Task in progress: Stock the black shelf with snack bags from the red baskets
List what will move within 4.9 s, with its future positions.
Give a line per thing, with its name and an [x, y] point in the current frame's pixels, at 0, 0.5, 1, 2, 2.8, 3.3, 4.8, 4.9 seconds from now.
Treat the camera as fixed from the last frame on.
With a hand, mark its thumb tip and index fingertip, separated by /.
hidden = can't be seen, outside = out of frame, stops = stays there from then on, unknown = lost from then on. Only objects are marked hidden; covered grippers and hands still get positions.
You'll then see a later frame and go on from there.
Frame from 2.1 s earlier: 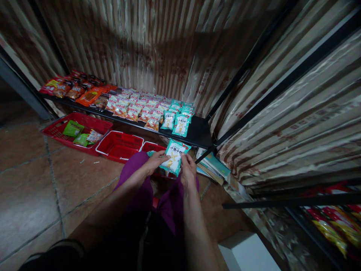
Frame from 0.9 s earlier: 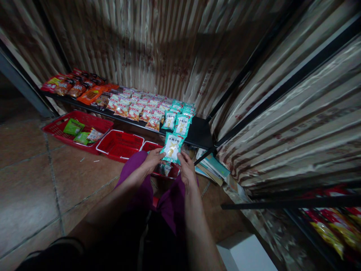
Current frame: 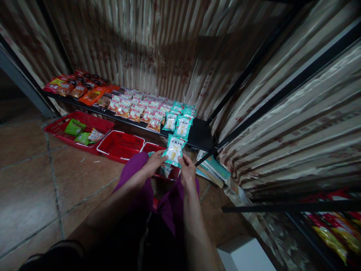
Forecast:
teal and white snack bag: [174, 151] [176, 150] [173, 151] [166, 147] [167, 149] [166, 153] [164, 156] [164, 155]
left hand: [170, 157]/[170, 152] [170, 154]/[167, 148] [169, 156]/[167, 146] [164, 141]/[168, 143] [163, 136]/[162, 141] [164, 141]/[162, 142] [163, 142]/[160, 146] [162, 141]/[160, 145]
right hand: [179, 157]/[182, 154] [179, 158]/[182, 153] [179, 158]/[181, 153] [177, 156]/[180, 154] [176, 160]/[177, 158] [180, 157]/[178, 155] [174, 160]/[175, 155] [172, 160]/[173, 153]

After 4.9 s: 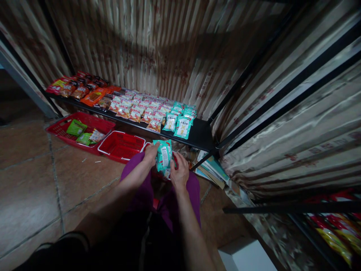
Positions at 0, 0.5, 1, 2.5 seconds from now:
teal and white snack bag: [164, 155] [170, 155] [179, 155] [188, 138]
left hand: [162, 141]/[160, 145] [165, 142]/[166, 147] [172, 159]/[170, 158] [180, 142]/[180, 138]
right hand: [172, 160]/[173, 153] [165, 162]/[173, 152] [179, 160]/[181, 156] unknown

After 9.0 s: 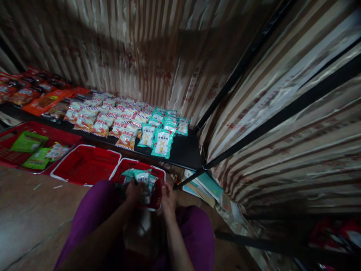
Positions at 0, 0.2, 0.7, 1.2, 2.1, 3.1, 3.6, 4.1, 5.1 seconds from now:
teal and white snack bag: [142, 179] [148, 183] [172, 202] [163, 211] [151, 232] [166, 222] [158, 193] [162, 191] [138, 200]
left hand: [142, 184]/[141, 184] [147, 183]/[145, 180] [159, 211]/[157, 196] [156, 214]/[155, 196] [150, 196]/[142, 203] [154, 234]/[155, 229] [148, 205]/[149, 203] [147, 209]/[145, 190] [129, 180]/[132, 177]
right hand: [164, 186]/[163, 183] [170, 191]/[171, 182] [177, 216]/[178, 193] [169, 221]/[172, 198] [180, 215]/[179, 200] unknown

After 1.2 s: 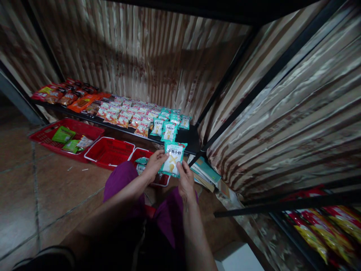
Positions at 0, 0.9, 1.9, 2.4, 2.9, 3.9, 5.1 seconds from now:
teal and white snack bag: [174, 159] [167, 167] [176, 161] [170, 151] [173, 150] [160, 152] [161, 158]
left hand: [171, 154]/[168, 152] [167, 146]/[163, 152] [170, 164]/[169, 168] [165, 156]/[165, 157] [164, 159]/[162, 151] [155, 138]/[155, 141] [156, 144]/[157, 147]
right hand: [178, 163]/[179, 157] [184, 156]/[183, 155] unknown

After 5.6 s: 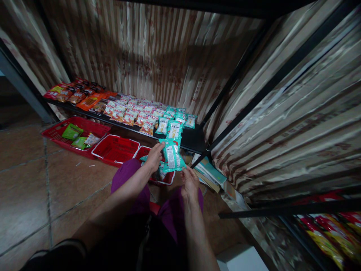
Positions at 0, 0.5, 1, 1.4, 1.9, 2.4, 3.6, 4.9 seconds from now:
teal and white snack bag: [172, 156] [174, 155] [178, 153] [183, 160] [184, 159] [182, 159] [177, 151] [183, 155]
left hand: [166, 143]/[166, 146] [168, 142]/[167, 146] [176, 159]/[173, 156] [175, 166]/[179, 162] [172, 163]/[174, 162] [171, 162]/[170, 164] [173, 167]/[174, 163] [172, 163]/[172, 161]
right hand: [183, 166]/[183, 166] [183, 167]/[185, 168] [184, 166]/[186, 166] [189, 155]/[186, 154] [191, 153]/[188, 155] [189, 153]/[187, 153] [182, 160]/[178, 156] [185, 160]/[185, 158]

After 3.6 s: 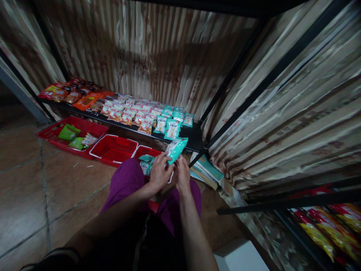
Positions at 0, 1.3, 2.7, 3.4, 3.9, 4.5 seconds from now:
teal and white snack bag: [175, 150] [182, 153] [193, 135] [193, 122] stops
left hand: [171, 165]/[172, 161] [170, 162]/[171, 159] [189, 134]/[185, 130] [193, 127]/[190, 125] stops
right hand: [180, 159]/[177, 155] [184, 158]/[183, 156] [194, 139]/[195, 139] [194, 126]/[195, 126] [192, 125]/[192, 126] [197, 120]/[193, 124]

